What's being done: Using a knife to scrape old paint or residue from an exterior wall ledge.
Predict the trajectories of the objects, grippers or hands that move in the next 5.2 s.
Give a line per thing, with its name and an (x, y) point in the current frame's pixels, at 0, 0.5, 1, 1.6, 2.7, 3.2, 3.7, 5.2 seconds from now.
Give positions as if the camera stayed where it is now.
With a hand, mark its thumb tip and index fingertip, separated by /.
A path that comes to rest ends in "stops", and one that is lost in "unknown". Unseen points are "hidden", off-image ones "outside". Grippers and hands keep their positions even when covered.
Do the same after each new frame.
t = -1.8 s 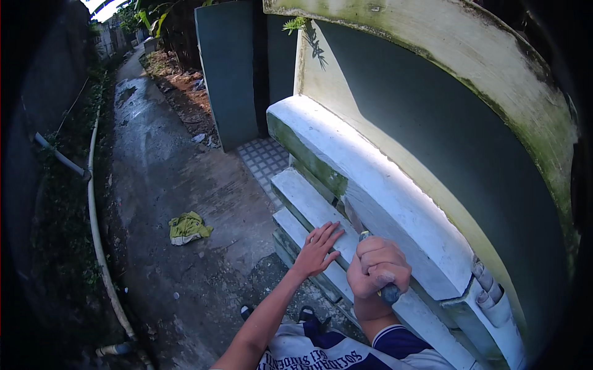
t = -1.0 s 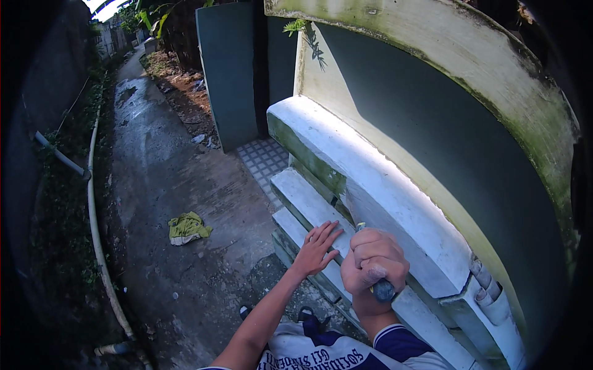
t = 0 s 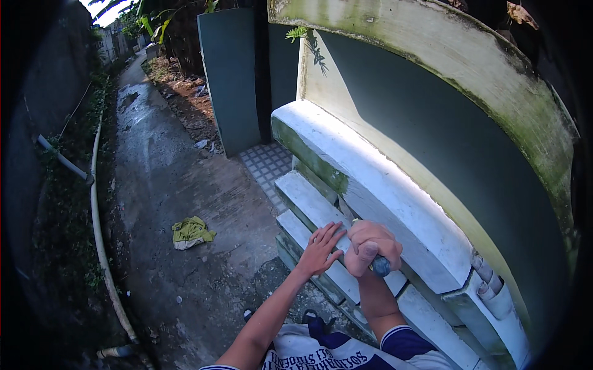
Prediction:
metal scraper with dark blue and yellow handle: (359, 227) (349, 239) (351, 235) (356, 239) (352, 245) (371, 245) (365, 236) (352, 247)
right hand: (363, 250)/(365, 248) (347, 271)/(351, 268) (351, 258)/(355, 256) (363, 270)/(362, 262) (360, 269)/(358, 266) (388, 292)/(382, 280) (364, 265)/(365, 264) (340, 273)/(348, 270)

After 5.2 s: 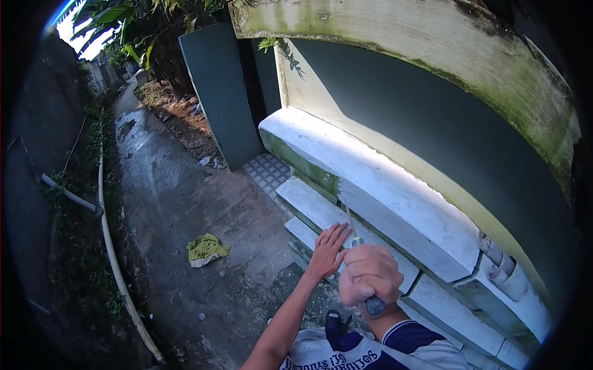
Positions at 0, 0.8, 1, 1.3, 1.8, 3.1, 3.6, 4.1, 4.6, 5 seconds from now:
metal scraper with dark blue and yellow handle: (358, 245) (358, 216) (356, 251) (354, 244) (356, 229) (358, 229) (357, 242) (358, 221) (352, 250) (357, 249)
left hand: (347, 253)/(349, 232) (351, 252)/(354, 230) (345, 254)/(344, 231) (348, 249)/(348, 227) (353, 250)/(353, 227) (352, 250)/(352, 228) (349, 250)/(348, 228) (352, 250)/(352, 228) (334, 253)/(342, 235) (341, 259)/(361, 259)
right hand: (347, 272)/(356, 268) (353, 219)/(356, 224) (359, 288)/(360, 282) (352, 285)/(359, 274) (353, 271)/(357, 262) (357, 263)/(363, 262) (363, 268)/(365, 263) (365, 244)/(363, 247) (353, 286)/(357, 273) (342, 292)/(354, 275)

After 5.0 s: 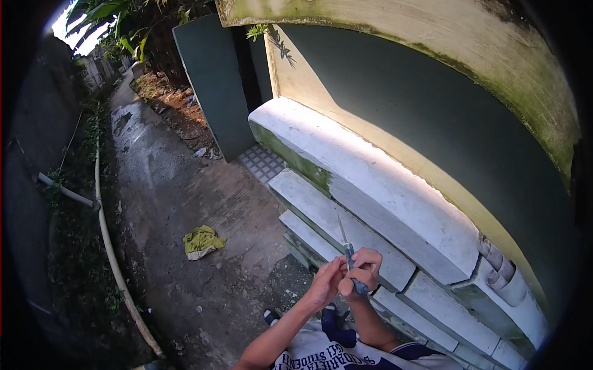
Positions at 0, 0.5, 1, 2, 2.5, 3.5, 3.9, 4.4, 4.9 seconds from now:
metal scraper with dark blue and yellow handle: (348, 248) (336, 262) (346, 263) (358, 232) (342, 253) (361, 254) (347, 238) (345, 230) (364, 235)
left hand: (332, 257)/(353, 257) (342, 272)/(345, 264) (346, 274)/(344, 271) (293, 126)/(307, 123) (295, 124)/(305, 123) (294, 125)/(306, 123) (294, 129)/(305, 125) (293, 130)/(305, 126) (297, 130)/(311, 127)
right hand: (332, 294)/(345, 275) (345, 280)/(355, 270) (351, 284)/(362, 268) (355, 253)/(350, 211) (348, 270)/(353, 233) (401, 283)/(377, 275) (378, 271)/(368, 268) (370, 261)/(360, 259) (393, 259)/(378, 261)

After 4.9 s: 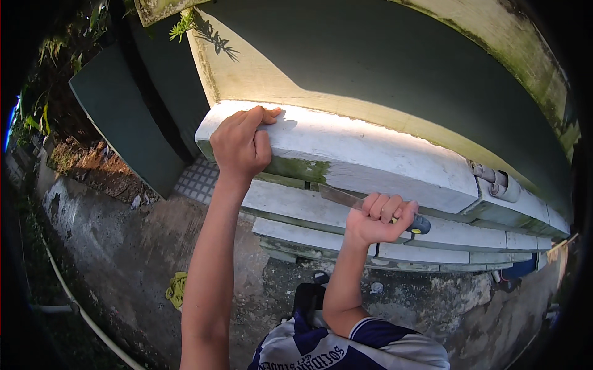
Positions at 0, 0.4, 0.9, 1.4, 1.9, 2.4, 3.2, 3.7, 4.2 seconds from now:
metal scraper with dark blue and yellow handle: (372, 207) (368, 220) (367, 222) (380, 231) (387, 229) (390, 230) (369, 242) (377, 220) (375, 212)
left hand: (255, 131)/(269, 121) (251, 134)/(266, 122) (223, 135)/(236, 122) (207, 126)/(211, 131) (208, 136)/(210, 143) (207, 134)/(208, 144) (202, 133)/(205, 143) (204, 124)/(207, 134) (198, 127)/(208, 131)
right hand: (411, 214)/(397, 223) (410, 228)/(400, 235) (406, 235)/(395, 237) (416, 254)/(401, 255) (426, 252)/(409, 255) (433, 249)/(416, 254) (406, 255)/(390, 258) (421, 244)/(405, 247) (421, 226)/(408, 233)

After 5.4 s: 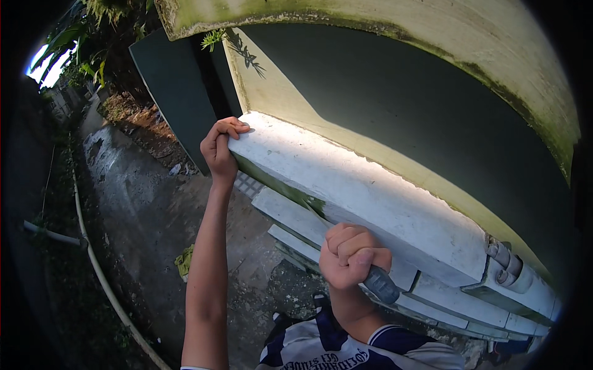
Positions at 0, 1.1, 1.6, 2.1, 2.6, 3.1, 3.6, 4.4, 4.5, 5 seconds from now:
metal scraper with dark blue and yellow handle: (343, 239) (354, 258) (352, 261) (348, 265) (356, 271) (357, 273) (347, 265) (353, 275) (347, 252) (351, 261)
left hand: (223, 134)/(234, 139) (244, 150)/(261, 136) (243, 151)/(261, 136) (242, 151)/(259, 136) stops
right hand: (374, 262)/(361, 269) (386, 310)/(374, 298) (375, 303)/(367, 292) (346, 294)/(354, 288) (371, 297)/(362, 293) (376, 310)/(365, 303) (352, 287)/(354, 287) (357, 294)/(359, 294) (354, 278)/(355, 277) (350, 283)/(348, 283)

